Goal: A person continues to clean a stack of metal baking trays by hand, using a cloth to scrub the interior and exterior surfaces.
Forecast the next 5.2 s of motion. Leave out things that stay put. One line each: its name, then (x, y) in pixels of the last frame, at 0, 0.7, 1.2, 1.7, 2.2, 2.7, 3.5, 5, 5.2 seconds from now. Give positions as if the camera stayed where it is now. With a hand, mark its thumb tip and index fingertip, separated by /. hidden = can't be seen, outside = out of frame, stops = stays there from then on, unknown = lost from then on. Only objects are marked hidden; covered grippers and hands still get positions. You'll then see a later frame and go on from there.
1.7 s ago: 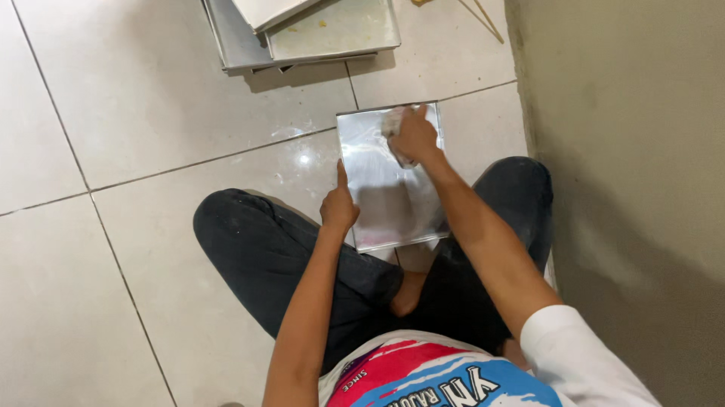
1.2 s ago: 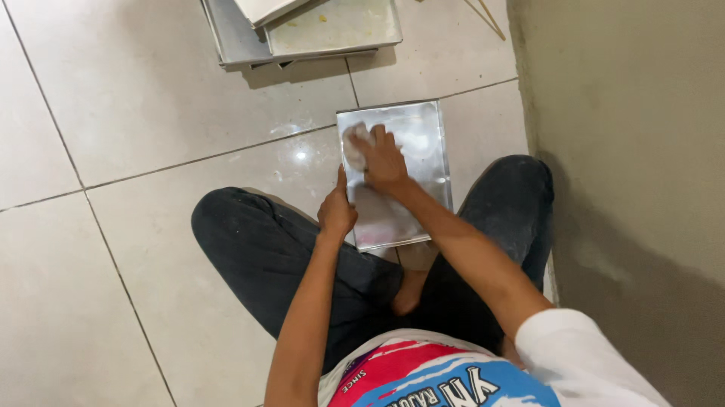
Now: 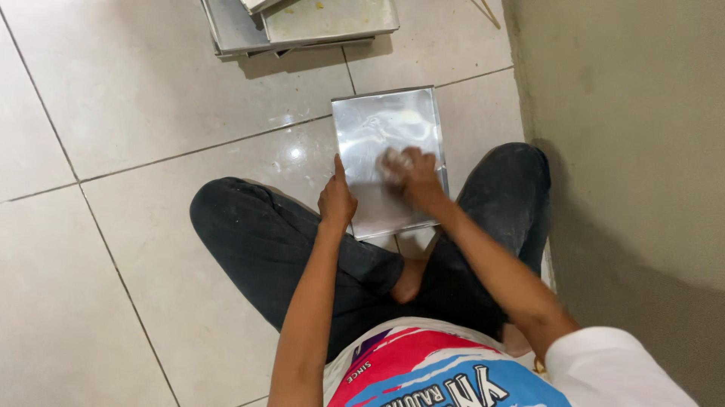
metal baking tray with red marks underneath: (391, 162) (391, 163) (390, 165) (390, 162) (445, 186) (412, 221) (369, 212) (351, 195) (351, 195)
white cloth with red stripes: (394, 168) (376, 133) (387, 187) (464, 150) (580, 107) (460, 116) (349, 173) (406, 160) (348, 193)
left hand: (345, 196)/(335, 156) (338, 188)/(338, 153) (344, 192)/(342, 156) (420, 232)/(426, 226) (465, 198)/(415, 197) (398, 194)/(383, 189) (324, 158)/(319, 166) (296, 145)/(292, 135) (303, 145)/(294, 135)
right hand: (400, 181)/(386, 163) (389, 151)/(367, 133) (399, 199)/(390, 183) (480, 147)/(460, 144) (643, 96)/(589, 65) (443, 114)/(462, 93) (339, 198)/(343, 166) (394, 171)/(404, 154) (343, 209)/(342, 185)

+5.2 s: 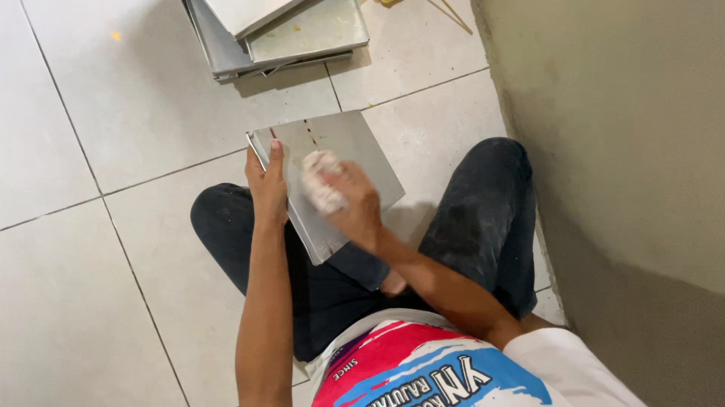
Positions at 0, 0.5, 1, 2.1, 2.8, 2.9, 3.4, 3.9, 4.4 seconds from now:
metal baking tray with red marks underneath: (326, 183) (327, 170) (308, 169) (307, 151) (298, 141) (309, 152) (361, 169) (357, 188) (353, 188)
white cloth with red stripes: (324, 182) (336, 178) (348, 178) (371, 174) (350, 223) (369, 199) (338, 154) (334, 159) (367, 123)
left hand: (278, 139)/(272, 132) (278, 127)/(277, 127) (265, 123)/(261, 121) (262, 120)/(248, 109) (259, 127)/(237, 113) (271, 133)/(251, 118) (335, 191)/(315, 154) (329, 206)/(315, 174) (334, 205)/(323, 189)
right hand: (320, 196)/(318, 175) (333, 200)/(332, 172) (341, 199)/(340, 177) (361, 189)/(366, 171) (338, 244)/(340, 219) (350, 218)/(360, 191) (329, 171)/(333, 151) (330, 171)/(330, 155) (354, 134)/(358, 120)

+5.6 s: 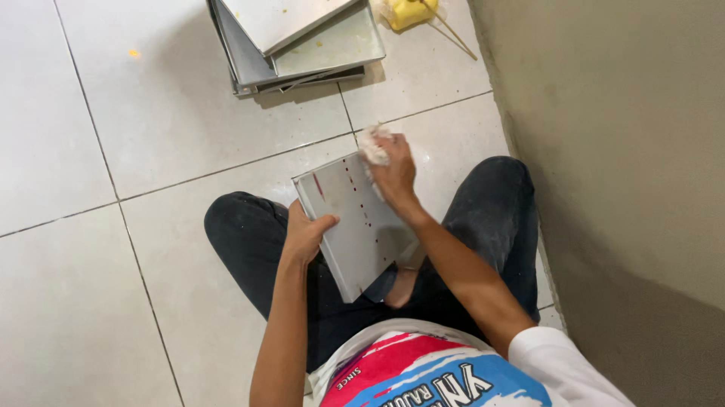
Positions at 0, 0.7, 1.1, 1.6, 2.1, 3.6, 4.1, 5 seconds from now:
metal baking tray with red marks underneath: (357, 223) (359, 203) (355, 196) (363, 182) (367, 184) (409, 138) (399, 142) (389, 210)
white cloth with red stripes: (374, 150) (341, 172) (366, 137) (342, 169) (371, 151) (533, 158) (520, 163) (508, 214)
stack of metal baking trays: (294, 36) (294, 36) (294, 36) (294, 36) (294, 36) outside (302, 8) (339, 23)
left hand: (342, 218)/(330, 199) (338, 225)/(328, 205) (331, 225)/(325, 212) (334, 218)/(336, 213) (345, 218)/(347, 210) (264, 101)/(255, 98) (249, 97)/(257, 94) (325, 183)/(352, 165)
right hand: (360, 157)/(371, 144) (332, 182)/(336, 169) (349, 142)/(358, 134) (326, 189)/(329, 169) (355, 167)/(362, 148) (548, 171)/(534, 156) (538, 176)/(527, 164) (497, 218)/(491, 208)

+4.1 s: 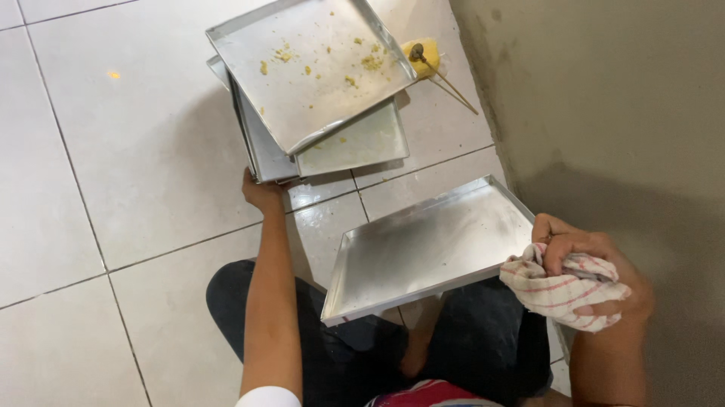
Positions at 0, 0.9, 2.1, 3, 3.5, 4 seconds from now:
metal baking tray with red marks underneath: (426, 250) (427, 339) (408, 311) (375, 254) (359, 214) (322, 234)
white cloth with red stripes: (561, 287) (557, 352) (375, 269) (371, 218) (327, 237) (296, 274)
stack of metal baking trays: (310, 88) (411, 238) stops
left hand: (250, 165)/(258, 159) (351, 297)/(373, 263) (394, 302)/(400, 294) (356, 296)/(337, 266) (274, 257)/(287, 215) (233, 287)/(244, 237)
right hand: (586, 312)/(565, 284) (547, 358)/(536, 339) (353, 290)/(366, 253) (339, 271)/(360, 194) (309, 267)/(321, 225) (274, 313)/(287, 261)

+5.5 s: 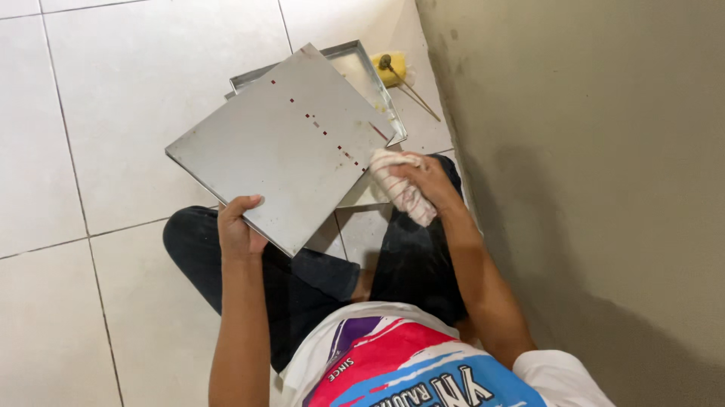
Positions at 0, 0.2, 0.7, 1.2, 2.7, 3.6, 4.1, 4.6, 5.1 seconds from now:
metal baking tray with red marks underneath: (285, 148) (298, 147) (286, 133) (292, 139) (333, 167) (307, 136) (287, 85) (285, 111) (296, 124)
white cloth with red stripes: (402, 185) (296, 198) (278, 182) (287, 176) (275, 151) (257, 171) (293, 132) (295, 128) (284, 133)
left hand: (259, 200)/(238, 170) (261, 173)/(267, 161) (246, 164)/(252, 155) (246, 172)/(253, 154) (318, 214)/(309, 172) (287, 194)/(250, 142) (279, 195)/(267, 152) (268, 207)/(259, 150) (270, 196)/(273, 189)
right hand: (385, 172)/(391, 156) (285, 235)/(287, 183) (269, 208)/(271, 172) (275, 194)/(277, 165) (256, 173)/(261, 145) (241, 192)/(242, 158) (265, 151)/(275, 112) (266, 152)/(277, 113) (262, 138)/(270, 109)

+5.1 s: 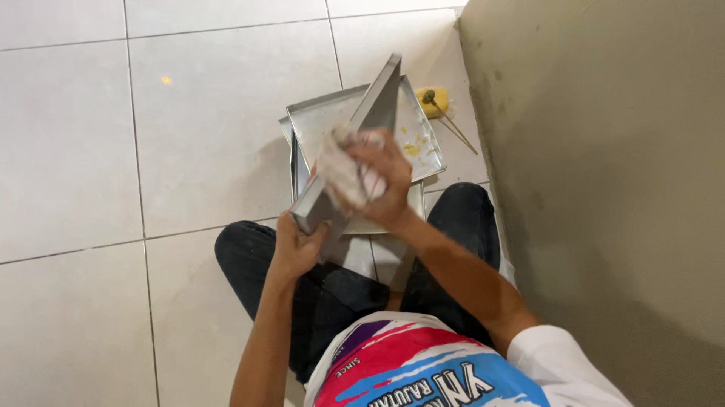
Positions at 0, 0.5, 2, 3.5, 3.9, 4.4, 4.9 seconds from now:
metal baking tray with red marks underneath: (353, 156) (374, 178) (355, 164) (364, 175) (351, 188) (347, 176) (344, 174)
white cloth with red stripes: (351, 168) (413, 69) (390, 90) (327, 145) (385, 121) (376, 128) (373, 126)
left hand: (325, 220)/(327, 213) (321, 304)/(340, 194) (331, 187)/(304, 135) (338, 212)/(331, 187) (345, 227)/(336, 193) (344, 235)/(326, 196) (342, 230)/(326, 196)
right hand: (331, 171)/(342, 147) (397, 77)/(409, 42) (367, 83)/(398, 51) (315, 171)/(312, 136) (371, 119)/(384, 90) (361, 131)/(375, 109) (359, 133)/(370, 116)

